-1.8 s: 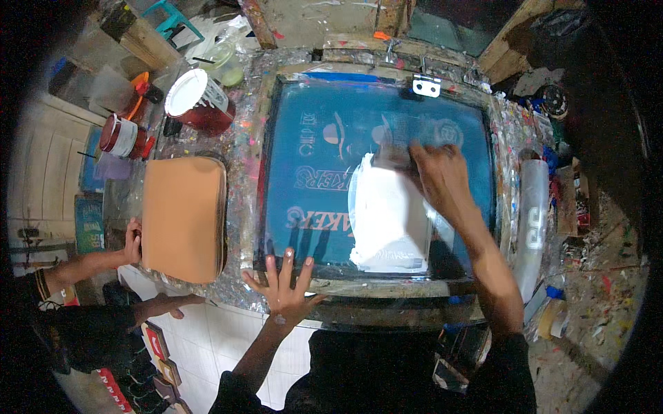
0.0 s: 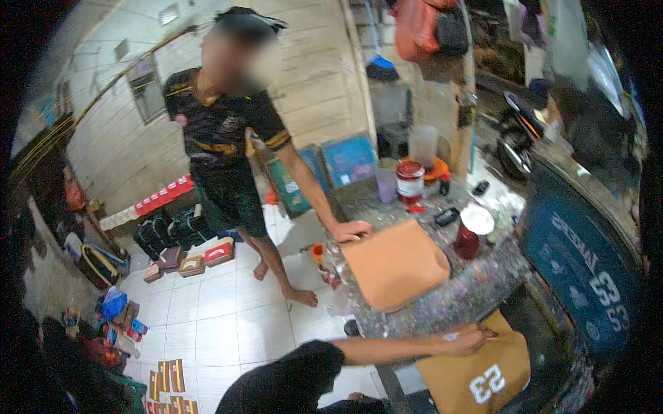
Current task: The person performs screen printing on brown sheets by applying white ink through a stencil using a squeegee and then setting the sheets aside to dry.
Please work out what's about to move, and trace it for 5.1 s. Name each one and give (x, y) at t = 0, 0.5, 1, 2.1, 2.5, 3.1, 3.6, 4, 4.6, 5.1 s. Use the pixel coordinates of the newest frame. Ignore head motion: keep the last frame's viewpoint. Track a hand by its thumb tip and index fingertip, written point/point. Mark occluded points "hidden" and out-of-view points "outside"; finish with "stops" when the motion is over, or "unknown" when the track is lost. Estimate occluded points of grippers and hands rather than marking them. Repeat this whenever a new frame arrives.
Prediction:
wooden screen printing frame with blue mesh: hidden (584, 278) hidden (495, 361) (489, 364) (506, 356) (520, 343) (571, 275) (586, 300) (597, 289)
small squeegee: hidden hidden hidden (439, 410) (489, 378) (459, 402) (509, 376) (621, 247) hidden hidden
mustard brown sheet: (477, 373) (376, 229) (386, 229) (386, 229) (386, 229) (386, 229) (386, 229) (386, 229) (386, 229) hidden
mustard brown sheet: hidden (471, 369) (471, 369) (471, 369) (471, 369) (471, 369) (471, 369) (505, 367) (406, 248) (413, 254)
left hand: (480, 335)/(489, 322) (419, 282)/(426, 259) (427, 379)/(451, 356) (416, 392)/(414, 391) (415, 390)/(414, 394) (427, 386)/(427, 381) (456, 359)/(463, 350) (490, 350)/(493, 342) (413, 259)/(416, 237) (421, 364)/(442, 345)

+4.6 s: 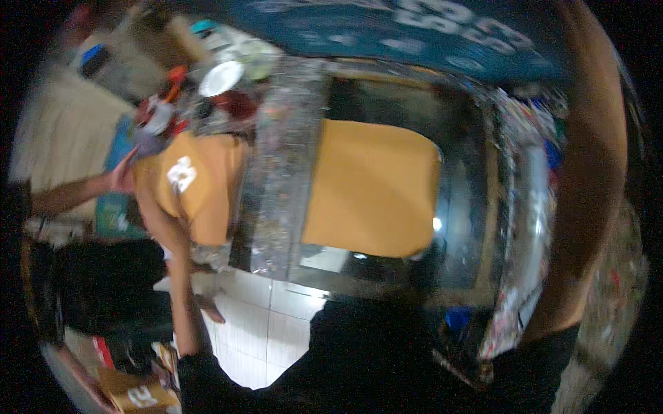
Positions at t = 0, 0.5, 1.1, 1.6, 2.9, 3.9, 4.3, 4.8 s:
wooden screen printing frame with blue mesh: (425, 31) (457, 25) (401, 163) (391, 171) (384, 163) (412, 18) (365, 39) (417, 19)
small squeegee: hidden hidden (355, 200) (366, 160) (394, 227) outside (445, 12) (430, 101)
mustard brown sheet: (373, 188) (373, 188) hidden hidden hidden (374, 186) (203, 205) (182, 181)
left hand: (195, 179)/(178, 159) (320, 236)/(316, 203) (287, 231)/(291, 221) (304, 240)/(303, 241) (334, 257)/(339, 261) (335, 159)/(334, 136) (178, 187)/(165, 177) (339, 244)/(332, 206)
right hand: outside outside (341, 216)/(357, 198) (362, 173)/(361, 162) (399, 234)/(397, 221) outside outside outside

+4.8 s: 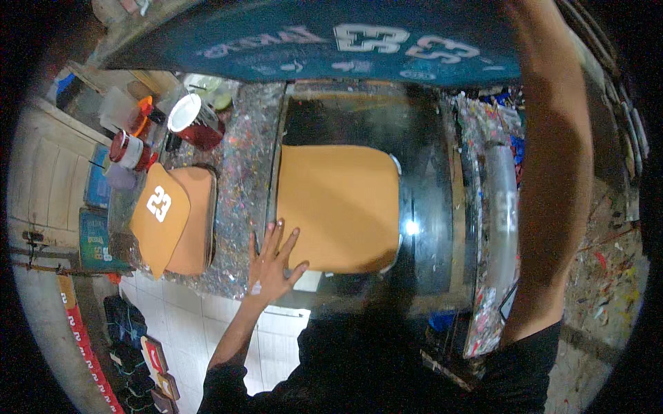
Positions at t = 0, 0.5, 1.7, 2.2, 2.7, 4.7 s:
wooden screen printing frame with blue mesh: (331, 43) (350, 165) (349, 184) (339, 185) (344, 182) hidden
small squeegee: (350, 129) (344, 207) (353, 225) (322, 249) (305, 245) hidden
left hand: (307, 265)/(295, 230) (281, 262)/(259, 237) (304, 275)/(310, 278) (279, 272)/(282, 275) (251, 281)/(249, 266) (311, 263)/(300, 229)
right hand: outside (332, 217)/(362, 190) (354, 223)/(346, 210) (327, 256)/(327, 241) (294, 256)/(331, 234) unknown

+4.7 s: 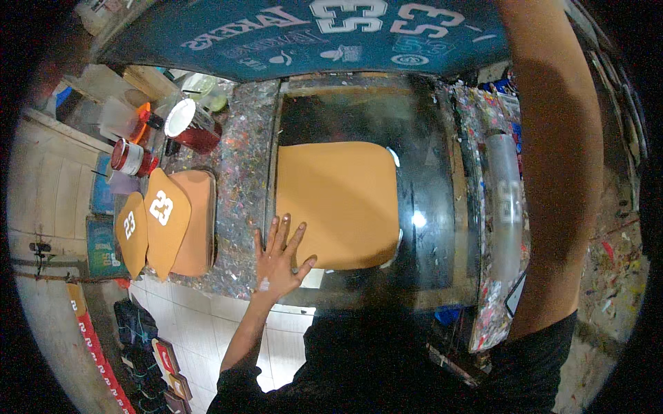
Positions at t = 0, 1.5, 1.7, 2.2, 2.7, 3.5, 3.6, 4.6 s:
wooden screen printing frame with blue mesh: hidden (348, 170) (348, 170) (348, 170) (348, 170) (348, 170) (348, 170) (343, 104)
small squeegee: hidden (365, 217) (356, 225) (351, 216) (354, 176) (357, 247) (356, 247) (311, 52)
left hand: (314, 258)/(302, 225) (256, 378)/(280, 337) outside outside/(219, 413) (248, 355)/(221, 282) (299, 280)/(273, 252) (300, 276)/(276, 250) (330, 148)/(306, 133)

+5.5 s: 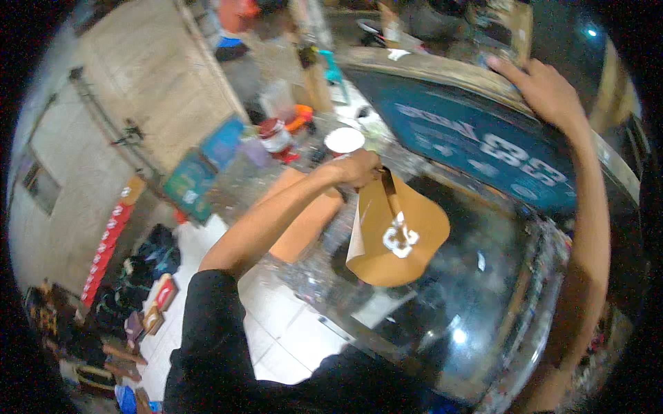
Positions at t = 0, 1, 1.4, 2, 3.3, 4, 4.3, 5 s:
wooden screen printing frame with blue mesh: (477, 129) (477, 138) (479, 132) (470, 143) (472, 156) (441, 260) (439, 263) (436, 263)
small squeegee: hidden hidden hidden hidden hidden (441, 267) (427, 292) (453, 246)
mustard brown sheet: (396, 230) (243, 197) stops
orange-brown sheet: (300, 219) (274, 214) (398, 262) (411, 273) (419, 273) hidden hidden hidden
left hand: (371, 179)/(368, 175) (307, 237)/(307, 233) (431, 290)/(435, 275) (363, 260)/(364, 253) (370, 301)/(376, 269) (362, 303)/(358, 296) (362, 308)/(361, 308) (359, 309)/(356, 307)
right hand: (494, 65)/(517, 76) (498, 62)/(517, 72) (492, 50)/(520, 71) (479, 43)/(494, 52) (474, 105)/(513, 133) (444, 271)/(445, 264) (431, 299)/(430, 285) (454, 251)/(457, 242)

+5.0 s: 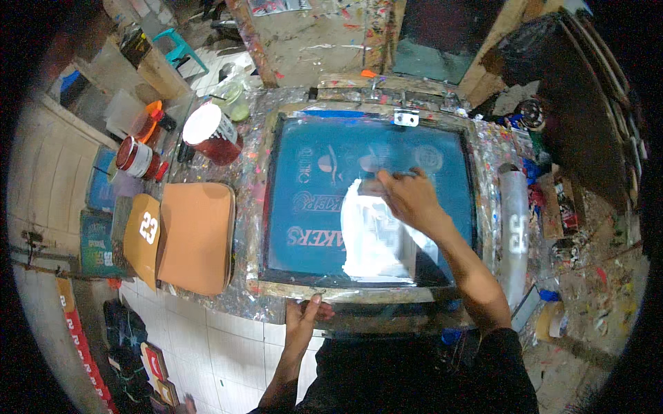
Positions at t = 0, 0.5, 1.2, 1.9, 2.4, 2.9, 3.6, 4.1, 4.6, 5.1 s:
wooden screen printing frame with blue mesh: (368, 202) (373, 198) (377, 189) (370, 59) (356, 50) (372, 67) (372, 175) (367, 197) stops
small squeegee: (383, 187) (376, 275) (384, 271) outside hidden hidden (415, 232) (381, 284) stops
red can of white ink: (212, 134) (212, 134) (212, 134) (212, 134) (212, 134) (212, 134) (212, 134) (212, 134) (243, 163) (357, 196)
orange-brown sheet: hidden hidden hidden (361, 220) (182, 210) (169, 234) (169, 234) (169, 234) hidden hidden
ink scoop stick: hidden hidden hidden hidden hidden hidden hidden hidden (262, 146) (379, 202)
left hand: (317, 297)/(313, 292) (314, 294)/(315, 294) (359, 289)/(349, 270) (319, 264)/(315, 248) (144, 244)/(126, 222) (340, 293)/(337, 259) (312, 274)/(278, 243) (261, 204)/(226, 198) (265, 184)/(210, 161) (354, 218)/(338, 176)
right hand: (387, 192)/(386, 182) (379, 287)/(382, 267) (367, 290)/(405, 274) outside outside outside (393, 241)/(433, 212) (385, 270)/(396, 252) (342, 199)/(363, 198) (396, 231)/(396, 225)

